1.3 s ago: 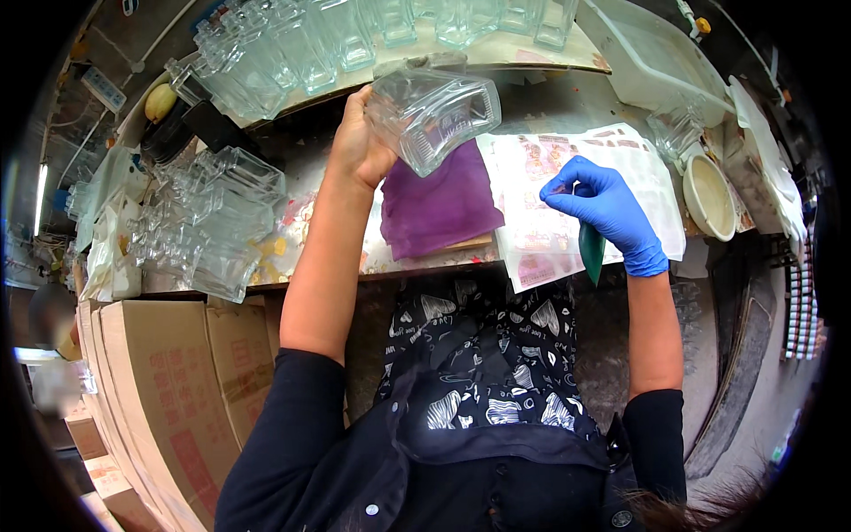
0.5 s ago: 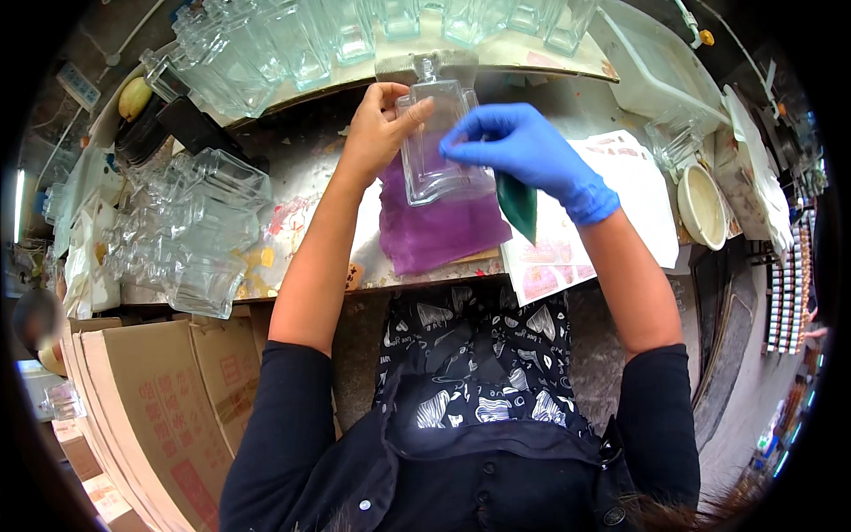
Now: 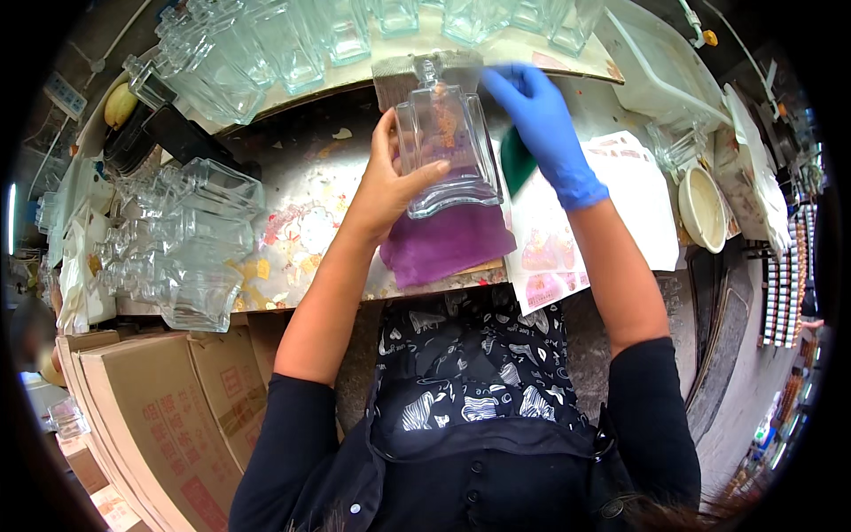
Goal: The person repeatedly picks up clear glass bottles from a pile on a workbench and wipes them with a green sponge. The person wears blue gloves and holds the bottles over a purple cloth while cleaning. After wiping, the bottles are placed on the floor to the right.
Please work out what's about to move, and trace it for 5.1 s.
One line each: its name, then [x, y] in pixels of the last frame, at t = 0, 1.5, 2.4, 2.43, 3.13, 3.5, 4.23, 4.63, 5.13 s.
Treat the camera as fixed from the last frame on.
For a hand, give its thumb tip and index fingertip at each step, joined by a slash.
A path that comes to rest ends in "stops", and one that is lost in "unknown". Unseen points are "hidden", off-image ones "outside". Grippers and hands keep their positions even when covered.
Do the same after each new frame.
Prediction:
green squeegee pad: [516, 162] [510, 239] [505, 245] [505, 245] [508, 245] [503, 252] [528, 232] [546, 229] [542, 172]
left hand: [449, 164]/[397, 114] [431, 158]/[404, 114] [428, 175]/[397, 118] [427, 174]/[396, 118] [421, 172]/[391, 118] [424, 116]/[392, 99] [401, 121]/[396, 115] [426, 171]/[401, 131] [432, 174]/[401, 130]
right hand: [474, 89]/[484, 75] [471, 159]/[458, 146] [465, 168]/[464, 145] [466, 167]/[464, 145] [489, 147]/[463, 167] [463, 170]/[463, 152] [524, 140]/[491, 152] [567, 162]/[514, 169] [560, 157]/[544, 141]

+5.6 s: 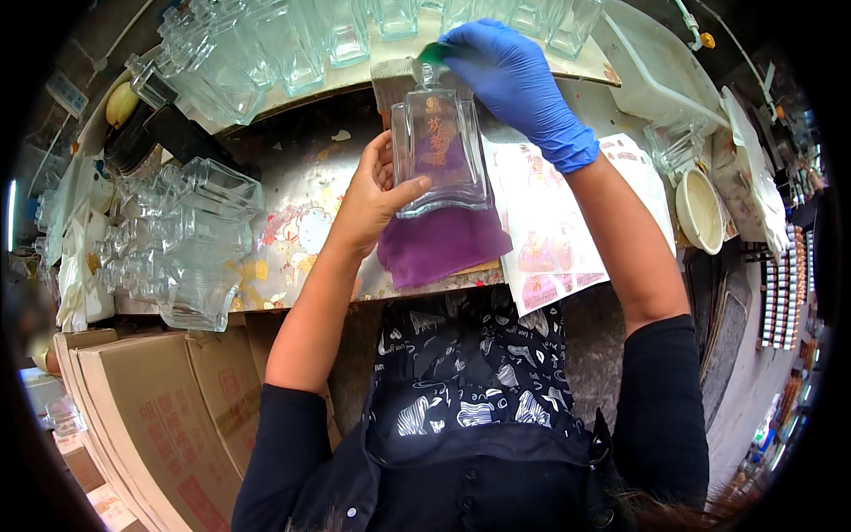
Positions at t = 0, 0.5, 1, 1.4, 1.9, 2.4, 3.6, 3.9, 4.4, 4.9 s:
clear glass bottle: [439, 149] [439, 156] [682, 358] [666, 363] [639, 348] [650, 355] stops
clear glass bottle: [574, 27] [574, 27] [574, 27] [574, 27] [574, 27] [574, 27] [414, 95] [422, 131] [422, 165] [421, 158]
green squeegee pad: [437, 55] [498, 233] [668, 376] [628, 372] [625, 359] hidden hidden hidden [590, 269] [589, 260]
left hand: [430, 182]/[398, 135] [409, 112]/[424, 121] [649, 326]/[658, 279] [633, 236]/[618, 204] [513, 117]/[493, 98] outside [349, 74]/[411, 71] [357, 93]/[397, 96] [397, 144]/[396, 138] [395, 145]/[393, 127]
right hand: [447, 65]/[445, 50] [515, 210]/[496, 218] [669, 333]/[676, 308] [649, 352]/[650, 352] [644, 349]/[644, 354] [621, 367]/[625, 367] [628, 270]/[630, 250] [604, 265]/[605, 246] [597, 217]/[584, 190] [613, 274]/[612, 254]

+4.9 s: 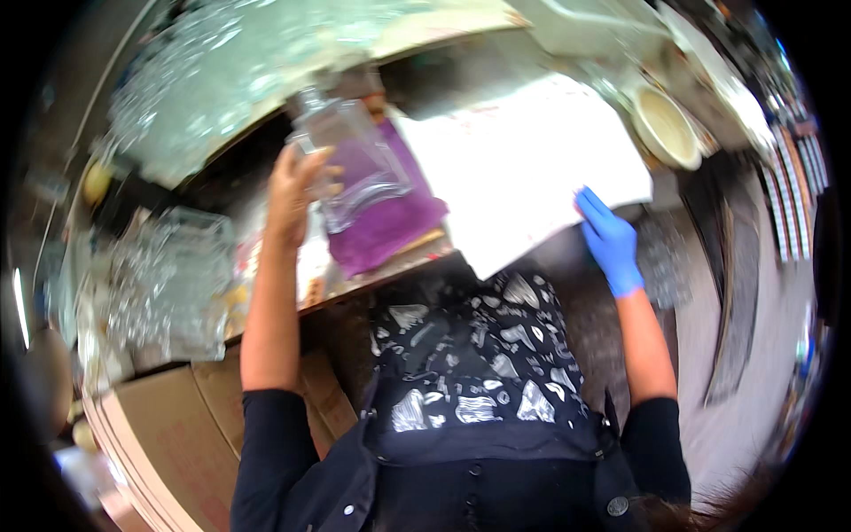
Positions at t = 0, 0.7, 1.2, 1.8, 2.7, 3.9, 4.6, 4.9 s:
green squeegee pad: [548, 207] [523, 184] [439, 182] [440, 198] [442, 219] stops
gold lettering decal: [580, 202] [461, 132] [345, 134] [355, 142] [349, 138] stops
left hand: [317, 152]/[318, 138] [329, 143]/[330, 136] [329, 142]/[334, 136] [344, 112]/[326, 113] [350, 172]/[321, 133] [343, 168]/[327, 133] [339, 178]/[327, 147] [342, 181]/[327, 147]
right hand: [588, 218]/[579, 197] [488, 106]/[455, 140] [388, 142]/[349, 127] [389, 200]/[371, 178] [378, 159]/[389, 163] [379, 159]/[382, 153] [388, 145]/[388, 161] [378, 158]/[387, 165]

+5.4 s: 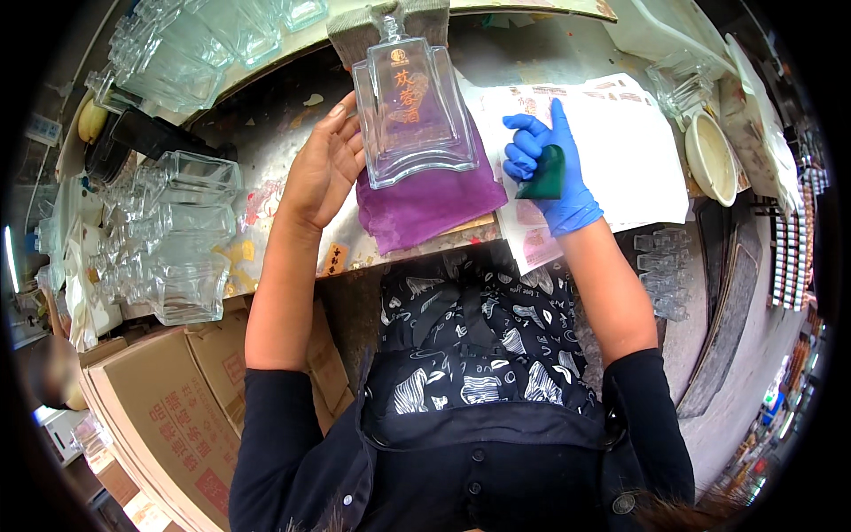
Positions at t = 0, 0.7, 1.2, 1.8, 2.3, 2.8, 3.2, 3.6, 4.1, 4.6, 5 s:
clear glass bottle: [412, 110] [414, 109] [410, 111] [596, 193] [652, 337] [637, 326] [646, 321] stops
clear glass bottle: [679, 90] [679, 90] [679, 90] [679, 90] [679, 90] [679, 90] [679, 90] [668, 78] [652, 90] [445, 77] [403, 91]
green squeegee pad: [543, 174] [500, 113] [393, 136] [675, 253] [640, 359] [629, 352] [621, 347] [614, 342] [648, 279] [613, 266] [568, 251]
gold lettering decal: [406, 86] [408, 89] [410, 84] [587, 161] hidden hidden hidden hidden hidden hidden hidden
left hand: [340, 105]/[369, 92] [408, 146]/[381, 93] [345, 92]/[378, 87] [604, 141]/[596, 115] [663, 286]/[680, 252] [553, 91]/[544, 63] [657, 51]/[631, 12] [678, 69]/[641, 32] outside/[611, 40] [343, 47]/[423, 41] [309, 68]/[378, 59]
right hand: [557, 101]/[504, 121] [506, 115]/[503, 86] [428, 152]/[412, 141] [693, 178]/[681, 118] [660, 333]/[660, 333] [653, 325]/[654, 331] [652, 330]/[653, 335] [636, 326]/[640, 321] [668, 242]/[674, 224] [627, 219]/[630, 197] [497, 197]/[520, 129]

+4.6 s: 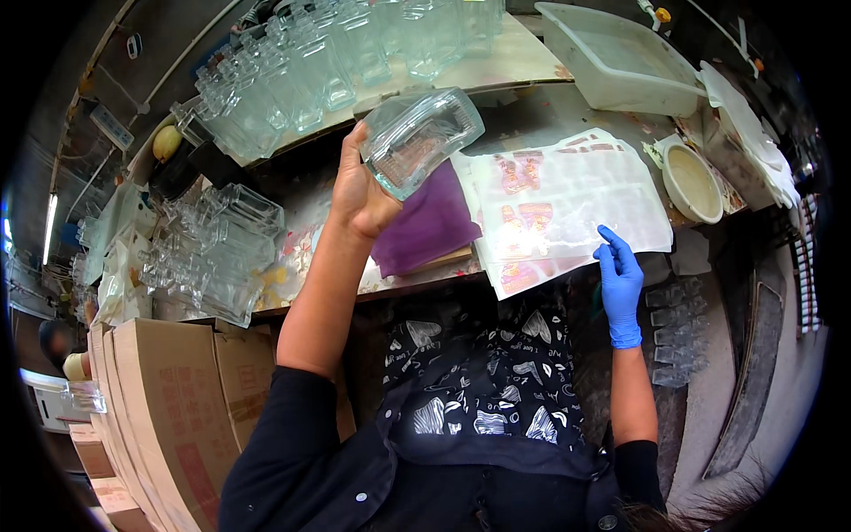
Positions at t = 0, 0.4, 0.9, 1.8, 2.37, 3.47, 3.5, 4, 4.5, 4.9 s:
clear glass bottle: [419, 138] [395, 150] [409, 183] [407, 180] [419, 156] [414, 159] [415, 159] [411, 161] stops
green squeegee pad: [595, 296] [543, 279] [456, 252] [563, 311] [575, 309] [598, 301] [599, 295] [489, 156] [487, 206] [478, 227]
gold lettering decal: hidden hidden hidden [568, 263] [581, 265] [590, 233] [581, 226] [408, 156] [414, 147] [411, 149]
left hand: [359, 121]/[412, 117] [339, 134]/[386, 132] [366, 161]/[383, 155] [372, 146]/[384, 146] [388, 132]/[393, 130] [379, 143]/[396, 142] [385, 142]/[401, 141] [380, 150]/[385, 146] [403, 145]/[379, 138] [402, 140]/[389, 135]
right hand: [604, 251]/[604, 231] [458, 217]/[460, 162] [446, 185]/[432, 184] [574, 269]/[569, 273] [584, 267]/[579, 277] [590, 237]/[593, 231] [581, 231]/[584, 224] [415, 148]/[422, 142] [431, 144]/[446, 153] [420, 167]/[445, 173]

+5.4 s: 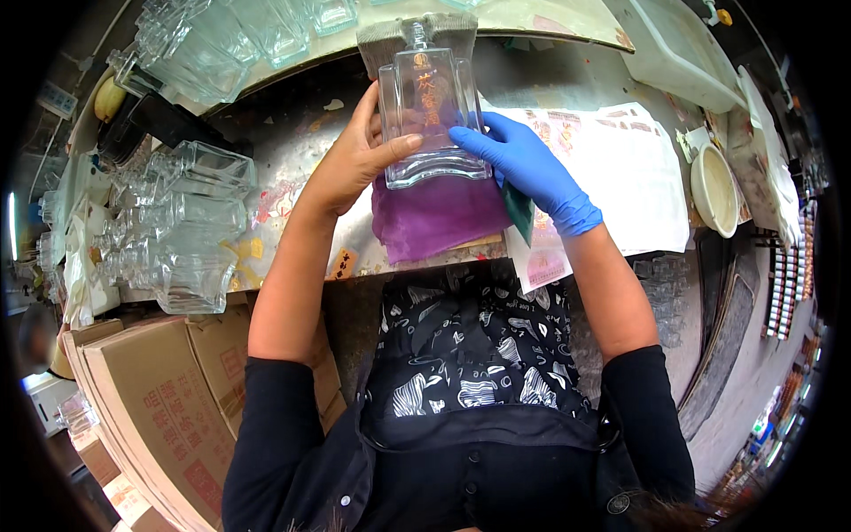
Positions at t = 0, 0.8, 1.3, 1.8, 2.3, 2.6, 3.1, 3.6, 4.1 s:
green squeegee pad: [517, 210] [518, 217] [507, 213] [514, 216] [516, 219] [513, 217] [543, 205] [535, 175] [454, 129]
left hand: [420, 139]/[387, 83] [420, 95]/[376, 70] [415, 68]/[387, 64] [427, 124]/[381, 67] [409, 122]/[373, 73] [427, 102]/[383, 67] [370, 108]/[384, 96] [392, 124]/[398, 102] [421, 148]/[393, 102]
right hand: [456, 132]/[457, 130] [454, 137]/[464, 135] [449, 124]/[461, 132] [477, 115]/[466, 137] [461, 127]/[466, 144] [455, 129]/[462, 138] [554, 119]/[501, 143] [561, 136]/[525, 146] [462, 143]/[450, 113]

